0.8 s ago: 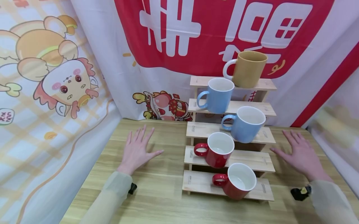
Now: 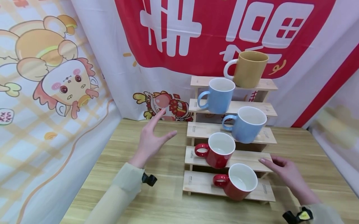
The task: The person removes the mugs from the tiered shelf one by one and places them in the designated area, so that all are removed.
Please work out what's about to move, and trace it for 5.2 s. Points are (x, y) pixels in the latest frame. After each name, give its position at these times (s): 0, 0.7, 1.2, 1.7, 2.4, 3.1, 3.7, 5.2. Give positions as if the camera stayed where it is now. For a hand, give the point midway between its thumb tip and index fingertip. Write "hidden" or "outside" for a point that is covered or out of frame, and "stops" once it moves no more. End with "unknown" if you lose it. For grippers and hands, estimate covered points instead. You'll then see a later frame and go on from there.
yellow mug with white handle: (248, 69) (248, 69) (248, 69) (248, 69) (248, 69) (249, 69) (247, 69) (225, 65)
left hand: (169, 119) (189, 90) (208, 70) (224, 61) (230, 63) (233, 63) (229, 63) (210, 61)

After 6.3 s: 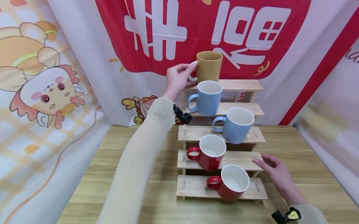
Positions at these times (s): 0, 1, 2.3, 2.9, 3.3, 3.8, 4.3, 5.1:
yellow mug with white handle: (208, 67) (139, 82) (119, 130) stops
left hand: (192, 64) (123, 85) (111, 136) (112, 138) (112, 137) (110, 124) (133, 110) (183, 99)

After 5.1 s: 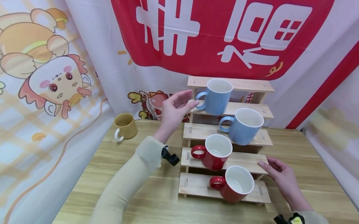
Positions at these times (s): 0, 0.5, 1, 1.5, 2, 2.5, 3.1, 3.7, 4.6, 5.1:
light blue mug: (217, 97) (217, 97) (217, 97) (217, 96) (201, 92) (175, 95) (158, 107) (149, 118) (145, 127) (144, 130)
left hand: (191, 96) (200, 94) (201, 94) (200, 93) (183, 94) (158, 100) (144, 113) (138, 123) (135, 132) (135, 134)

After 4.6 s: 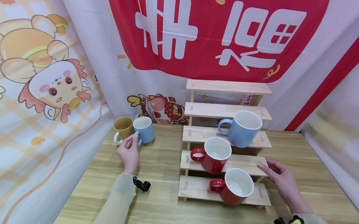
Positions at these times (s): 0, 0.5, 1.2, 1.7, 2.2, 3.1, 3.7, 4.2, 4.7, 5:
left hand: (134, 135) (134, 137) (135, 138) (136, 130) (159, 128) (201, 122) (220, 120) (223, 121) (226, 121) (227, 121)

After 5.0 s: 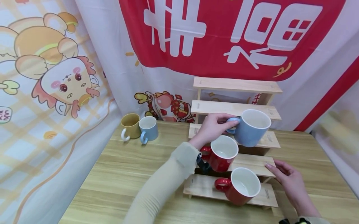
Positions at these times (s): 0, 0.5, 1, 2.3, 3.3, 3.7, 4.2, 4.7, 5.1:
light blue mug: (252, 128) (252, 128) (252, 127) (202, 104) (166, 110) (163, 116) (164, 124) (166, 129) (166, 132)
left hand: (235, 120) (235, 120) (235, 121) (182, 105) (150, 115) (148, 122) (152, 130) (155, 134) (156, 136)

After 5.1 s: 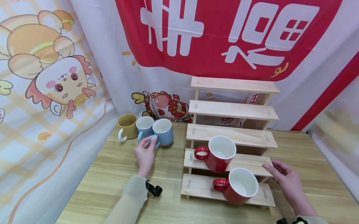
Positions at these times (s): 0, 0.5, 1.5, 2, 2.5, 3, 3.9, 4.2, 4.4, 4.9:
red mug with white inside: (220, 154) (220, 154) (220, 154) (220, 154) (220, 154) (220, 154) (220, 153) (219, 153) (219, 153) (211, 152)
left hand: (153, 137) (153, 138) (155, 130) (177, 134) (187, 140) (198, 149) (203, 148) (202, 149) (201, 149) (192, 150)

